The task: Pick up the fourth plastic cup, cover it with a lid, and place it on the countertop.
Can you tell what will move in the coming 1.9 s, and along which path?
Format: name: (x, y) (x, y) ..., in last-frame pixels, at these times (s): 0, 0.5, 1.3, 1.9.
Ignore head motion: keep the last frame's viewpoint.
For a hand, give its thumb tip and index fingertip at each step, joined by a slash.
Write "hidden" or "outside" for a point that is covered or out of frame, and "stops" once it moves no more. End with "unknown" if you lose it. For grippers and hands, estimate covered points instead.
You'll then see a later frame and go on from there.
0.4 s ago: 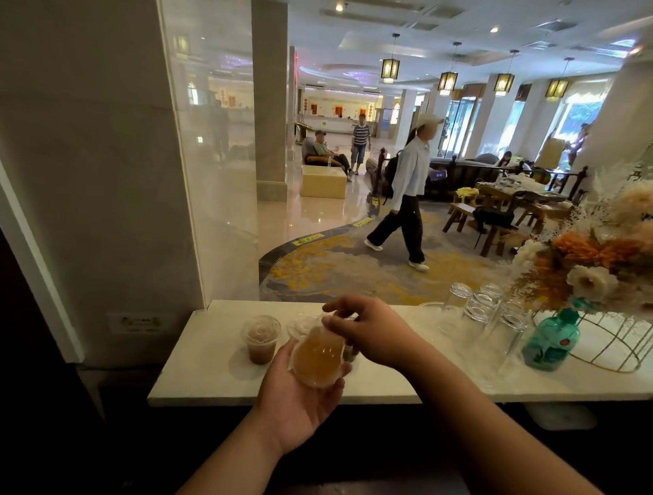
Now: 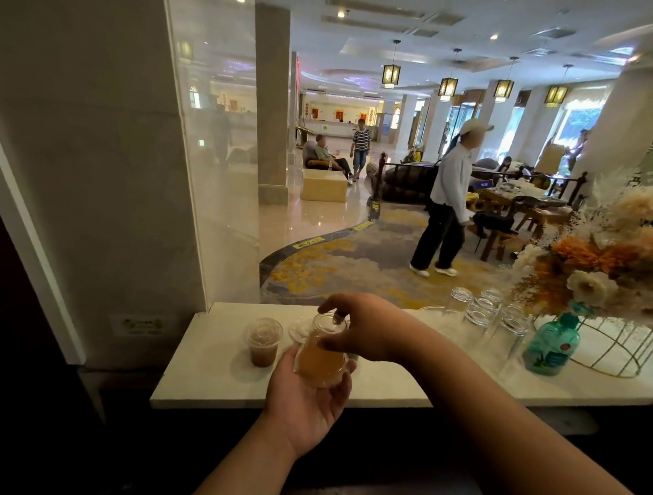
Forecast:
lidded plastic cup of orange drink: (322, 352) (323, 344) (382, 334) (405, 344)
left hand: (306, 340)/(350, 356) (305, 338)/(352, 354) (400, 314)/(372, 290) (423, 344)/(412, 313)
right hand: (318, 339)/(317, 307) (316, 319)/(317, 298) (393, 357)/(388, 336) (414, 361)/(404, 347)

